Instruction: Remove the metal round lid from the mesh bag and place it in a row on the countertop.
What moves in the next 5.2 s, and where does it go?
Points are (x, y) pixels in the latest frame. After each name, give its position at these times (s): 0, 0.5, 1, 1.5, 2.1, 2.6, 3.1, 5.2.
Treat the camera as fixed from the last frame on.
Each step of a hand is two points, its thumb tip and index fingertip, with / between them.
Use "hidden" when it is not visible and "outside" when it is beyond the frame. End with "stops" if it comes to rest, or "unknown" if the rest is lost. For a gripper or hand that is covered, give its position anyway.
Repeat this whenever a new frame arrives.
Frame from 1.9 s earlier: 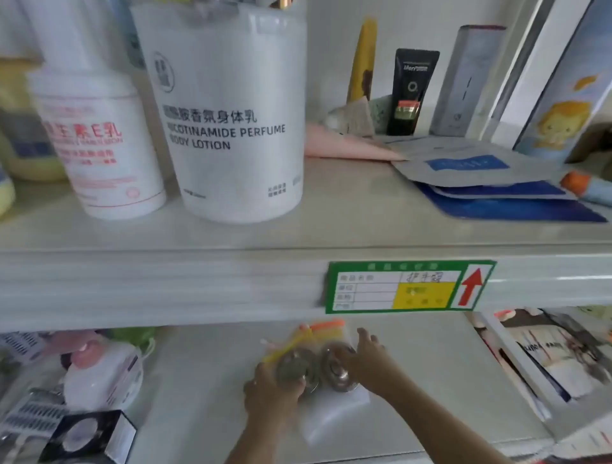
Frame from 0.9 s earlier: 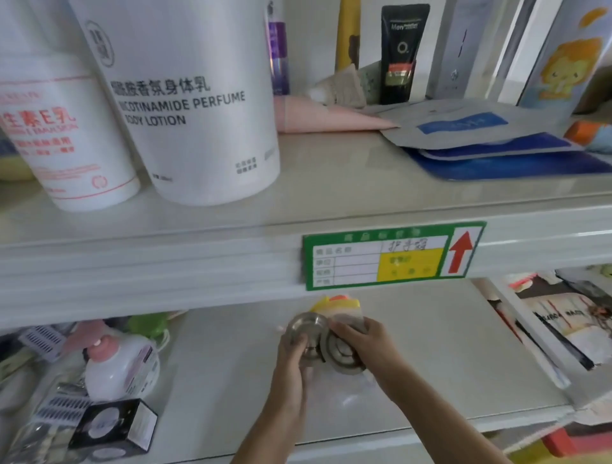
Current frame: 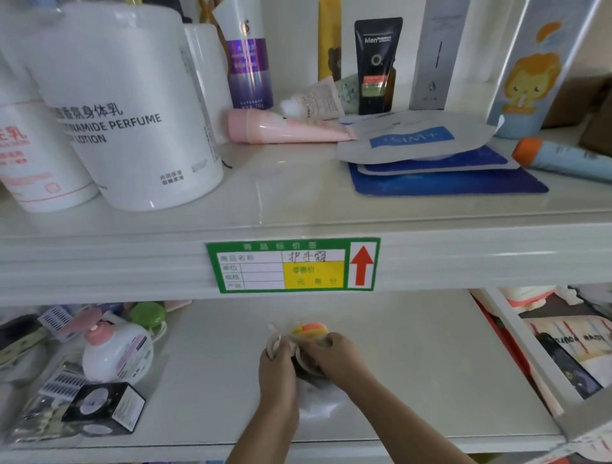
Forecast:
small round metal lid: (310, 357) (310, 330) (265, 374) (285, 350) (287, 358) (297, 305) stops
medium round metal lid: (281, 348) (275, 324) (234, 372) (264, 363) (246, 382) (238, 421) (233, 417) (299, 346)
yellow-trimmed mesh bag: (318, 390) (314, 369) (268, 419) (290, 402) (276, 411) (257, 433) (252, 428) (235, 412)
left hand: (286, 336)/(297, 337) (274, 312)/(301, 316) (223, 358)/(255, 355) (269, 356)/(282, 350) (242, 364)/(247, 368) (221, 412)/(227, 409) (223, 399)/(225, 407) (242, 420)/(227, 374)
right hand: (295, 336)/(312, 351) (293, 311)/(304, 313) (253, 358)/(269, 340) (297, 319)/(280, 336) (292, 332)/(286, 334) (305, 291)/(304, 289) (304, 292)/(313, 292) (301, 336)/(301, 333)

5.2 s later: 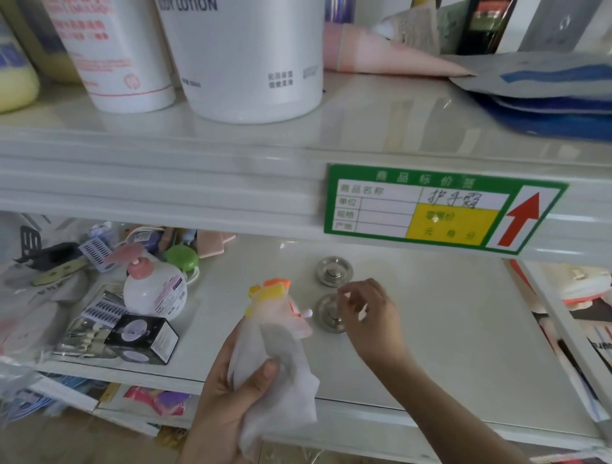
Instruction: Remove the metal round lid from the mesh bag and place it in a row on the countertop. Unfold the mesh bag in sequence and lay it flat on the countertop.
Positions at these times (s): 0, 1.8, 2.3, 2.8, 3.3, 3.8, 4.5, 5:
large round metal lid: hidden (348, 356) (324, 364) (352, 365) stops
yellow-trimmed mesh bag: (277, 364) hidden hidden (314, 363) (406, 352) (475, 344) (396, 288) (399, 287)
yellow-trimmed mesh bag: hidden hidden hidden (277, 326) (367, 306) (363, 323) (284, 393) (289, 358)
orange-trimmed mesh bag: hidden hidden hidden (309, 281) (413, 279) (395, 338) (322, 402) (345, 382)
right hand: (340, 300)/(340, 297) (360, 338)/(361, 340) (334, 344)/(339, 346) (336, 309)/(342, 335) (455, 308)/(430, 319) (535, 305)/(496, 302) (411, 270)/(415, 283) (410, 284)/(400, 286)

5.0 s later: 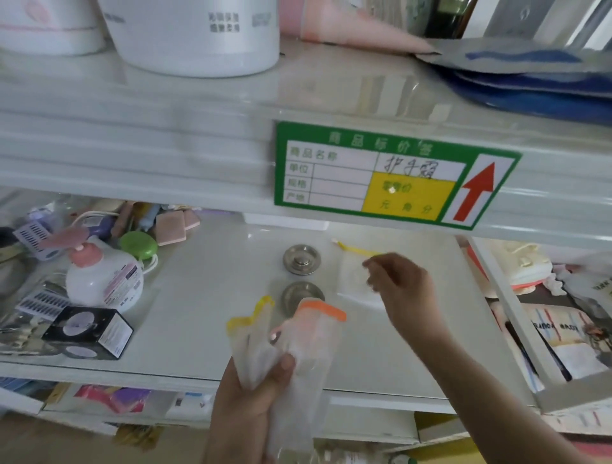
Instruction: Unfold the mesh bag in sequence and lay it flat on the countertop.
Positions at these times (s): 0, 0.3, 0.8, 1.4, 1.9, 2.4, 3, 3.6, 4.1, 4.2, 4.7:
yellow-trimmed mesh bag: (251, 346) (309, 332) (371, 343) (458, 278) (414, 290) stops
orange-trimmed mesh bag: (308, 368) (350, 387) (318, 379) (280, 369) (291, 363) (417, 374) (381, 362) (361, 361) (396, 333) (396, 333) (376, 352)
pink-trimmed mesh bag: hidden hidden hidden hidden hidden (374, 378) (288, 382) (328, 373) (467, 387) (460, 388) (452, 379)
left hand: (303, 360)/(288, 334) (339, 359)/(317, 329) (384, 359)/(360, 331) (273, 351)/(260, 339) (280, 358)/(258, 331) (352, 342)/(331, 326) (268, 352)/(258, 342) (326, 360)/(301, 326) (442, 368)/(436, 340) (427, 363)/(447, 346) (394, 353)/(411, 331)
right hand: (375, 271)/(364, 272) (341, 320)/(343, 336) (408, 307)/(391, 320) (457, 250)/(453, 258) (387, 272)/(378, 292) (426, 329)/(402, 328) (383, 322)/(370, 324) (385, 326)/(386, 327) (456, 358)/(438, 365) (464, 366)/(448, 374) (452, 349)/(457, 349)

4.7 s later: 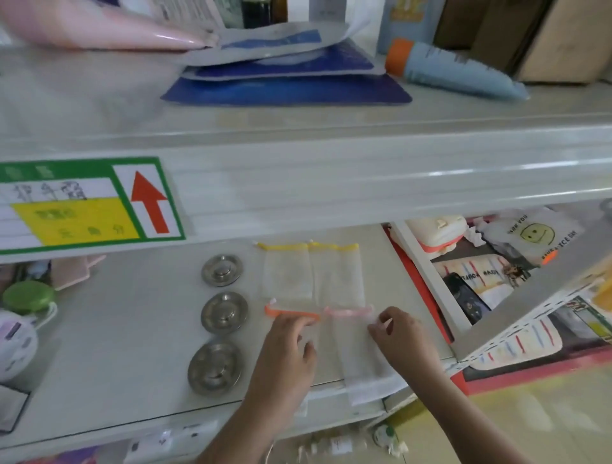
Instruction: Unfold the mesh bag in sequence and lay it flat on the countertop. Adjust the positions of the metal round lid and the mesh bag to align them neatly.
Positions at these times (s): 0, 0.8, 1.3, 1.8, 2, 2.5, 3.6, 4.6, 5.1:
small round metal lid: (222, 270) (216, 263) (216, 255) stops
medium round metal lid: (225, 313) (225, 313) (218, 312) (205, 292) (205, 293) (215, 291) stops
large round metal lid: (215, 367) (204, 368) (202, 370) (202, 355) (203, 356) (209, 353) (220, 348) stops
yellow-trimmed mesh bag: (287, 273) (287, 273) (287, 273) (287, 273) (287, 273) (287, 273) (272, 264) (274, 256) (274, 256)
yellow-trimmed mesh bag: (338, 276) (338, 276) (338, 276) (338, 276) (338, 276) (338, 276) (338, 276) (330, 260) (326, 247)
orange-trimmed mesh bag: (285, 349) (273, 364) (273, 364) (273, 364) (273, 364) (273, 364) (289, 350) (288, 341) (288, 339)
pink-trimmed mesh bag: (363, 354) (358, 345) (354, 338) stops
left hand: (310, 343)/(322, 318) (223, 391)/(218, 358) (225, 398)/(215, 359) (218, 383)/(207, 348) (214, 386)/(207, 346) (219, 385)/(211, 350) (303, 401)/(293, 367) (313, 386)/(302, 353) (317, 382)/(300, 349)
right hand: (371, 323)/(377, 322) (200, 285)/(208, 263) (220, 331)/(211, 306) (211, 310)/(203, 293) (213, 310)/(203, 292) (229, 305)/(215, 287) (273, 269)/(273, 251) (329, 270)/(329, 253) (326, 244)/(327, 228)

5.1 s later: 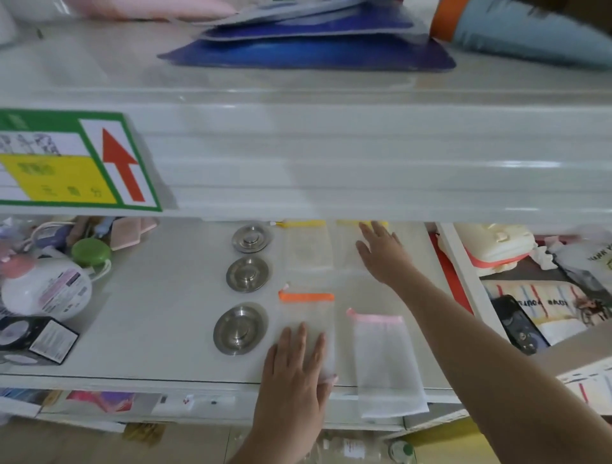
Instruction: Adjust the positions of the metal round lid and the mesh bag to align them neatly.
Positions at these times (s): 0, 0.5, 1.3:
pink-trimmed mesh bag: (386, 365) (383, 354) (372, 332)
right hand: (361, 243)/(365, 226) (382, 409)/(375, 348) (366, 357)/(357, 317)

